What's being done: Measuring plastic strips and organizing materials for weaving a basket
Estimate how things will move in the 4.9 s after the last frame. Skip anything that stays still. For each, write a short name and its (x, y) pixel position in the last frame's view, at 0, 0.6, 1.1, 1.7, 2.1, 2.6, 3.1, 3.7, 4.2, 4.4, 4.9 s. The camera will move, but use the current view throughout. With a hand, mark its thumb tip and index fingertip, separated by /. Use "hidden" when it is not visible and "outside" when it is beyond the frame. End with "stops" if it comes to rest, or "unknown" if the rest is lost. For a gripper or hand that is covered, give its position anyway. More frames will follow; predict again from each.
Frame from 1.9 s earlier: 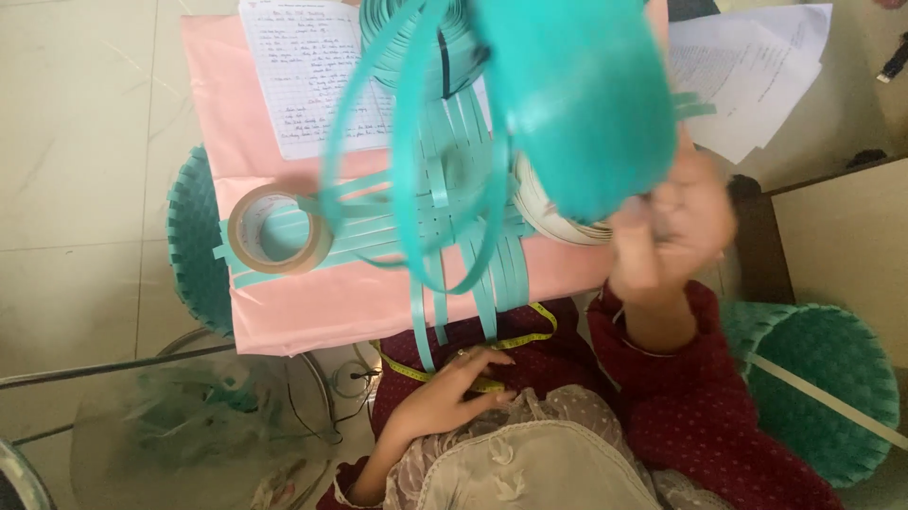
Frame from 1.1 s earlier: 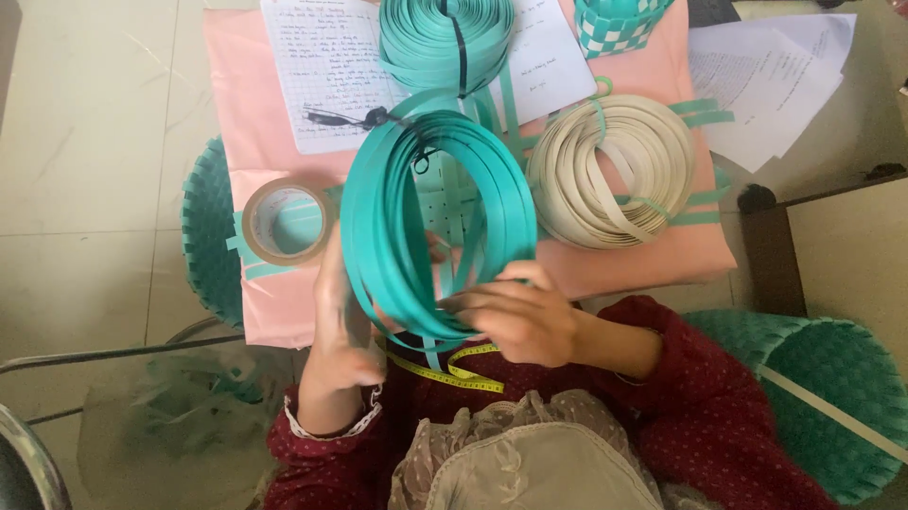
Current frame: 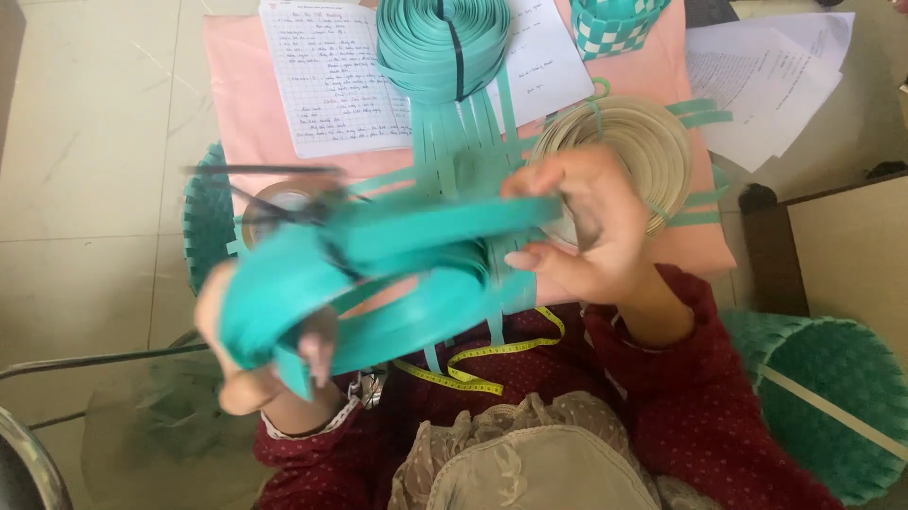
dark teal strip coil tied with black string: (362, 283) (382, 238) (452, 244) (392, 208) (337, 192) (318, 239) (271, 286) (135, 306) (269, 225) (303, 233) (353, 246)
left hand: (293, 361)/(294, 299) (336, 302)/(320, 199) (405, 280)/(424, 200) (308, 260)/(320, 183) (266, 260)/(247, 184) (240, 302)/(227, 254) (182, 364)/(170, 316) (134, 458)/(163, 454) (442, 321)/(415, 289) (458, 323)/(427, 272) (434, 338)/(438, 295)
right hand: (508, 243)/(532, 189) (548, 183)/(566, 114) (646, 30)/(634, 52) (634, 139)/(559, 105) (676, 172)/(646, 187) (844, 196)/(835, 200) (829, 221)/(800, 231) (767, 262)/(747, 243) (661, 337)/(650, 352) (702, 306)/(692, 316) (834, 275)/(816, 257)

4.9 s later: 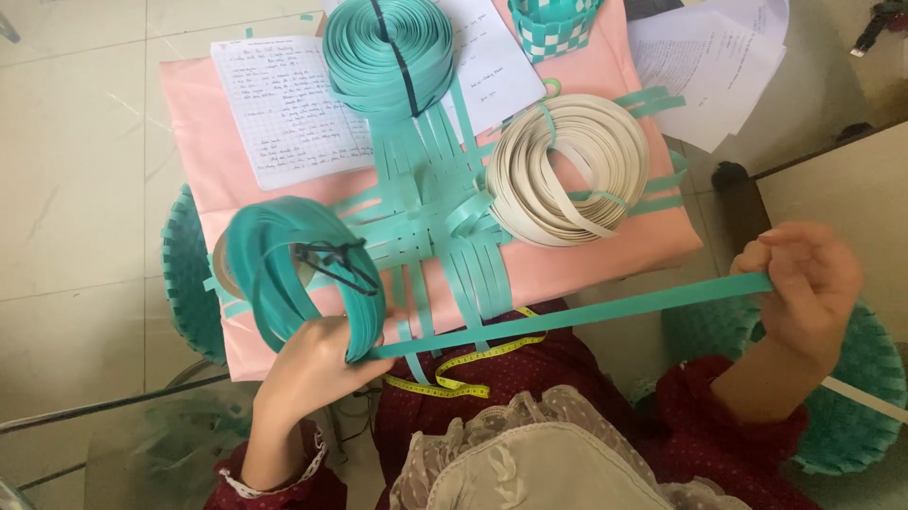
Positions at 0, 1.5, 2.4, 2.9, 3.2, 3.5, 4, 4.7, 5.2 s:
dark teal strip coil tied with black string: (305, 280) (280, 291) (340, 304) (355, 230) (350, 226) (352, 248) (365, 278) (306, 225) (359, 243)
left hand: (398, 361)/(399, 317) (237, 379)/(290, 362) (277, 294)/(305, 298) (269, 178)/(300, 194) (224, 190)/(274, 205) (201, 225)/(257, 258) (232, 246)/(287, 293) (378, 243)/(361, 231) (471, 256)/(441, 288)
right hand: (775, 256)/(757, 240) (417, 338)/(445, 285) (431, 299)/(424, 242) (440, 256)/(442, 191) (439, 248)/(455, 188) (448, 249)/(442, 204) (424, 319)/(429, 237) (493, 305)/(506, 209) (718, 315)/(774, 219)

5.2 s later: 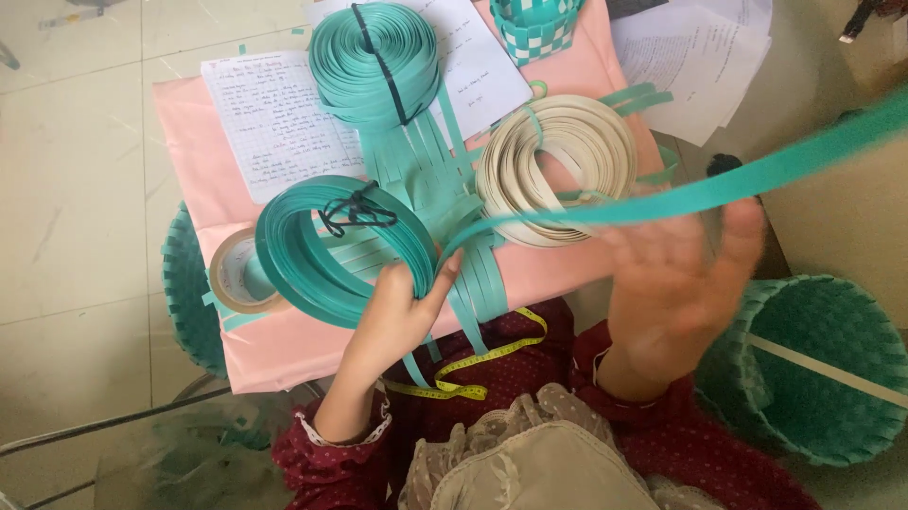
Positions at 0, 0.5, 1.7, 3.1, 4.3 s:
dark teal strip coil tied with black string: (345, 251) (307, 313) (378, 309) (423, 344) (431, 391)
left hand: (457, 259)/(429, 292) (417, 333)/(376, 363) (453, 347)/(426, 373) (484, 425)/(443, 415) (429, 500)/(423, 493)
right hand: (701, 308)/(752, 210) outside/(897, 275) (490, 311)/(477, 316) (525, 311)/(525, 316) (649, 167)/(661, 158)

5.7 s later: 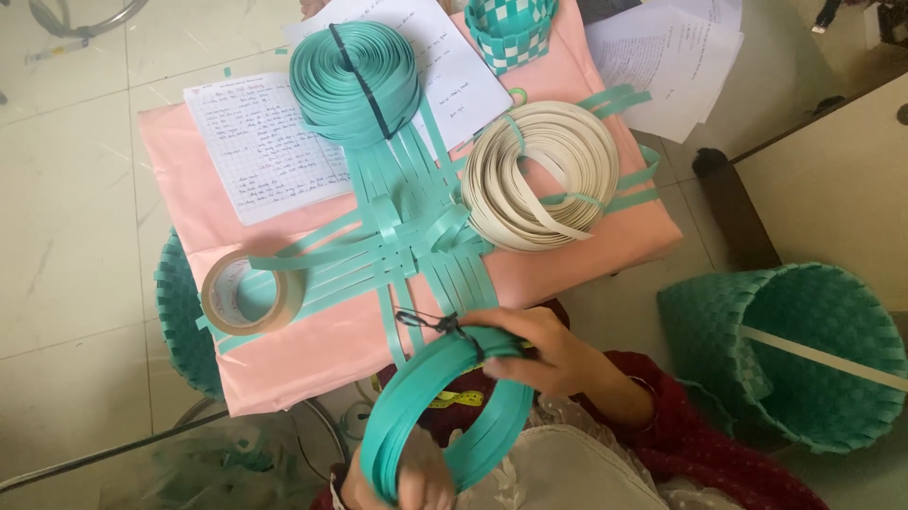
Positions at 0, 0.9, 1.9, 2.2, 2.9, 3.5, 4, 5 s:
dark teal strip coil tied with black string: (447, 411) (475, 409) (471, 407) (474, 385) (462, 346) (458, 329) (452, 338) (383, 378)
right hand: (491, 374)/(460, 322) (467, 408)/(445, 367) (505, 428)/(465, 350) (495, 378)/(478, 327) (524, 299)/(512, 287) (508, 300)/(513, 281) (501, 312)/(495, 283) (520, 303)/(534, 339)

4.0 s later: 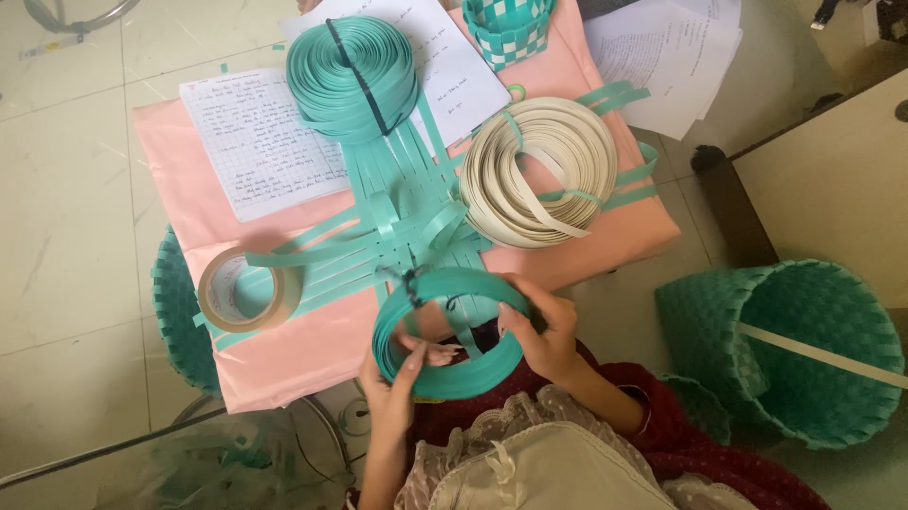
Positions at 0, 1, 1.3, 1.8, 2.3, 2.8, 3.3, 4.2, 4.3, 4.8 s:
dark teal strip coil tied with black string: (451, 334) (381, 374) (386, 380) (395, 402) (341, 380) (379, 307) (397, 268) (341, 310) (274, 342) (195, 306)
left hand: (419, 350)/(418, 348) (324, 389)/(332, 395) (327, 400)/(333, 395) (349, 433)/(351, 421) (283, 399)/(288, 420) (322, 325)/(334, 332) (339, 304)/(361, 316) (301, 390)/(327, 363) (244, 420)/(277, 378) (140, 352)/(168, 341)
right hand: (500, 308)/(495, 279) (520, 299)/(533, 335) (543, 298)/(547, 331) (555, 285)/(554, 324) (552, 326)/(539, 336) (573, 344)/(572, 353) (460, 339)/(459, 339) (381, 388)/(383, 344) (349, 402)/(348, 361) (252, 366)/(250, 335)

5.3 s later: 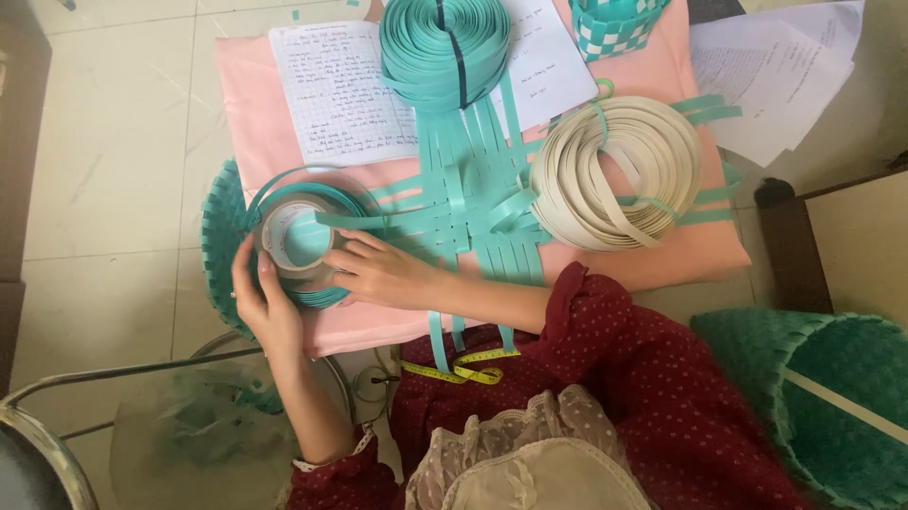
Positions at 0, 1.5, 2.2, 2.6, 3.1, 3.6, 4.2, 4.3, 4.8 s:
dark teal strip coil tied with black string: (309, 238) (311, 243) (310, 243) (303, 243) (296, 244) (291, 245) stops
left hand: (259, 258)/(237, 236) (348, 285)/(262, 248) (354, 330)/(332, 311) (293, 308)/(292, 312) (290, 313)/(253, 311) (297, 314)/(246, 305) (296, 314)/(250, 304) (296, 314)/(250, 303) (302, 313)/(250, 295)
right hand: (336, 302)/(338, 275) (377, 377)/(378, 359) (325, 353)/(307, 341) (348, 295)/(337, 289) (356, 269)/(348, 277) (343, 282)/(337, 291) (332, 288)/(329, 298) (332, 288)/(329, 297) (326, 288)/(321, 296)

